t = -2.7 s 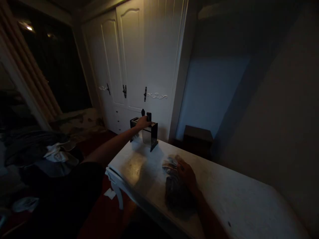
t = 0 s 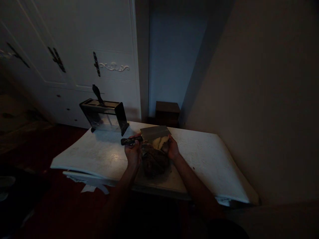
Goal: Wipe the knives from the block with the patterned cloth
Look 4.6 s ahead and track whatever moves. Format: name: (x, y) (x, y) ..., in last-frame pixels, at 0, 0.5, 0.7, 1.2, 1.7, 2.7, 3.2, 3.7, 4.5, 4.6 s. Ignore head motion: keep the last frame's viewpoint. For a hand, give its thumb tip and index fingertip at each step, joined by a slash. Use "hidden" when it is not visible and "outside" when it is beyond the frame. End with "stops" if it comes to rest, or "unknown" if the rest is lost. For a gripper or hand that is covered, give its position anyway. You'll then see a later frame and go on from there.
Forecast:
steel cleaver with black handle: (149, 134) (158, 137) (157, 138) (163, 134) (164, 131) (162, 129) (159, 130) (156, 128) (157, 126) (159, 127)
grey and white patterned cloth: (156, 157) (156, 158) (157, 158) (160, 158) (161, 156) (162, 155) (166, 149) (170, 143) (154, 153) (153, 154)
left hand: (139, 140)/(135, 138) (141, 141)/(143, 139) (143, 141)/(145, 142) (159, 143)/(155, 145) (158, 142)/(157, 144) (156, 141)/(155, 141) (152, 141)/(149, 142) (150, 138)/(147, 139) (153, 138)/(151, 139) (153, 139)/(152, 139)

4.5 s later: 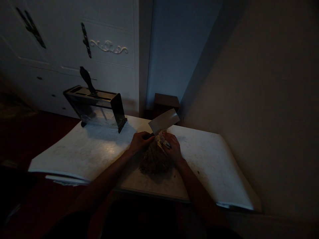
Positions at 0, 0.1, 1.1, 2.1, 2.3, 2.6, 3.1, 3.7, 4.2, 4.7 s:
steel cleaver with black handle: (159, 123) (162, 125) (159, 124) (168, 130) (163, 132) (163, 132) (162, 130) (162, 131) stops
grey and white patterned cloth: (157, 155) (155, 157) (155, 153) (158, 153) (160, 152) (164, 148) (170, 145) (175, 145) (178, 152) (175, 151)
left hand: (155, 137)/(152, 138) (156, 139)/(154, 138) (153, 135)/(152, 137) (155, 143)/(155, 143) (155, 143)/(154, 144) (155, 142)/(154, 144) (154, 138)/(152, 140) (153, 137)/(151, 140) (154, 144)/(152, 144) (156, 143)/(153, 143)
right hand: (162, 144)/(161, 135) (160, 145)/(158, 135) (164, 140)/(167, 133) (160, 143)/(159, 131) (165, 139)/(165, 128) (173, 136)/(175, 126) (182, 133)/(184, 126) (193, 134)/(193, 127) (187, 135)/(184, 125) (187, 134)/(185, 125)

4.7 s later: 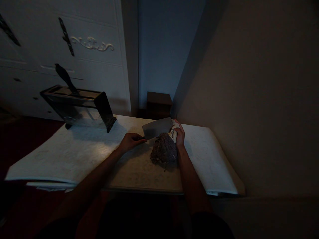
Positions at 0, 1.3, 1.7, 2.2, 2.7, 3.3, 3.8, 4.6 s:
grey and white patterned cloth: (165, 147) (152, 160) (152, 157) (152, 156) (162, 145) (154, 151) (150, 156) (152, 154)
left hand: (146, 141)/(144, 141) (147, 139)/(144, 137) (147, 139)/(143, 137) (146, 143)/(145, 140) (146, 142)/(142, 139) (145, 140)/(142, 137) (146, 143)/(149, 136) (149, 146)/(152, 137)
right hand: (176, 129)/(174, 121) (151, 134)/(154, 134) (157, 133)/(159, 133) (156, 132)/(159, 130) (175, 127)/(178, 128) (160, 133)/(164, 128) (152, 138)/(157, 136) (159, 134)/(164, 136)

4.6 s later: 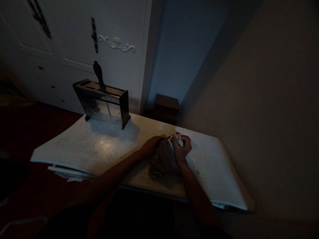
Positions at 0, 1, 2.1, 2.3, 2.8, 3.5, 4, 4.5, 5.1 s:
steel cleaver with black handle: hidden (165, 139) (172, 132) (172, 132) (171, 130) (169, 126) (169, 128) (173, 129) (167, 126)
grey and white patterned cloth: (165, 156) (168, 151) (178, 151) (178, 151) (178, 152) (173, 156) (170, 156) (165, 161) (164, 163)
left hand: (161, 147)/(165, 139) (160, 145)/(163, 141) (162, 142)/(162, 140) (163, 144)/(162, 141) (161, 143)/(158, 140) (159, 134)/(156, 141) (160, 136)/(154, 142) (160, 143)/(159, 144) (158, 140)/(152, 141)
right hand: (174, 137)/(179, 139) (172, 141)/(169, 134) (192, 135)/(193, 132) (191, 134)/(193, 132) (192, 134)/(195, 132) (182, 135)/(185, 131) (175, 139)/(175, 132) (164, 146)/(160, 136) (166, 144)/(162, 138)

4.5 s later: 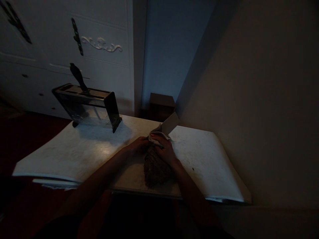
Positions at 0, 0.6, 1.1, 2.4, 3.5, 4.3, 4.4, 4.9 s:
steel cleaver with black handle: (165, 127) (158, 125) (162, 128) (160, 125) (162, 134) stops
grey and white patterned cloth: (158, 162) (158, 164) (158, 163) (157, 161) (161, 159) (168, 153) (168, 152) (171, 153)
left hand: (152, 143)/(152, 145) (149, 141)/(144, 142) (154, 139)/(152, 144) (150, 133)/(150, 140) (154, 139)/(151, 146) (153, 140)/(148, 146) (153, 139)/(148, 146) (151, 138)/(146, 144)
right hand: (156, 146)/(151, 136) (159, 144)/(154, 138) (162, 142)/(160, 135) (163, 139)/(161, 133) (173, 135)/(173, 129) (183, 132)/(183, 128) (182, 132)/(182, 129) (187, 132)/(187, 129)

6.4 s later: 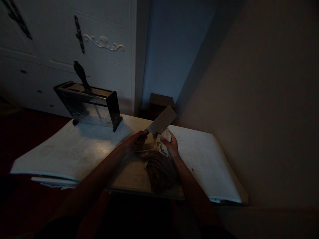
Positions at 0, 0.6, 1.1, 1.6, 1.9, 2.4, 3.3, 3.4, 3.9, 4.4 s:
steel cleaver with black handle: (158, 125) (155, 120) (159, 126) (160, 129) (161, 131) (156, 121) (154, 115) (157, 117) (163, 125) (170, 127)
grey and white patterned cloth: (160, 164) (157, 164) (156, 160) (158, 156) (164, 153) (164, 155) (156, 161) (155, 163) (157, 167) (161, 166)
right hand: (162, 137)/(164, 129) (159, 138)/(161, 134) (161, 141)/(161, 133) (169, 136)/(169, 128) (176, 134)/(177, 128) (165, 138)/(170, 133) (161, 138)/(161, 136) (158, 139)/(159, 137) (155, 140)/(155, 139) (160, 137)/(160, 135)

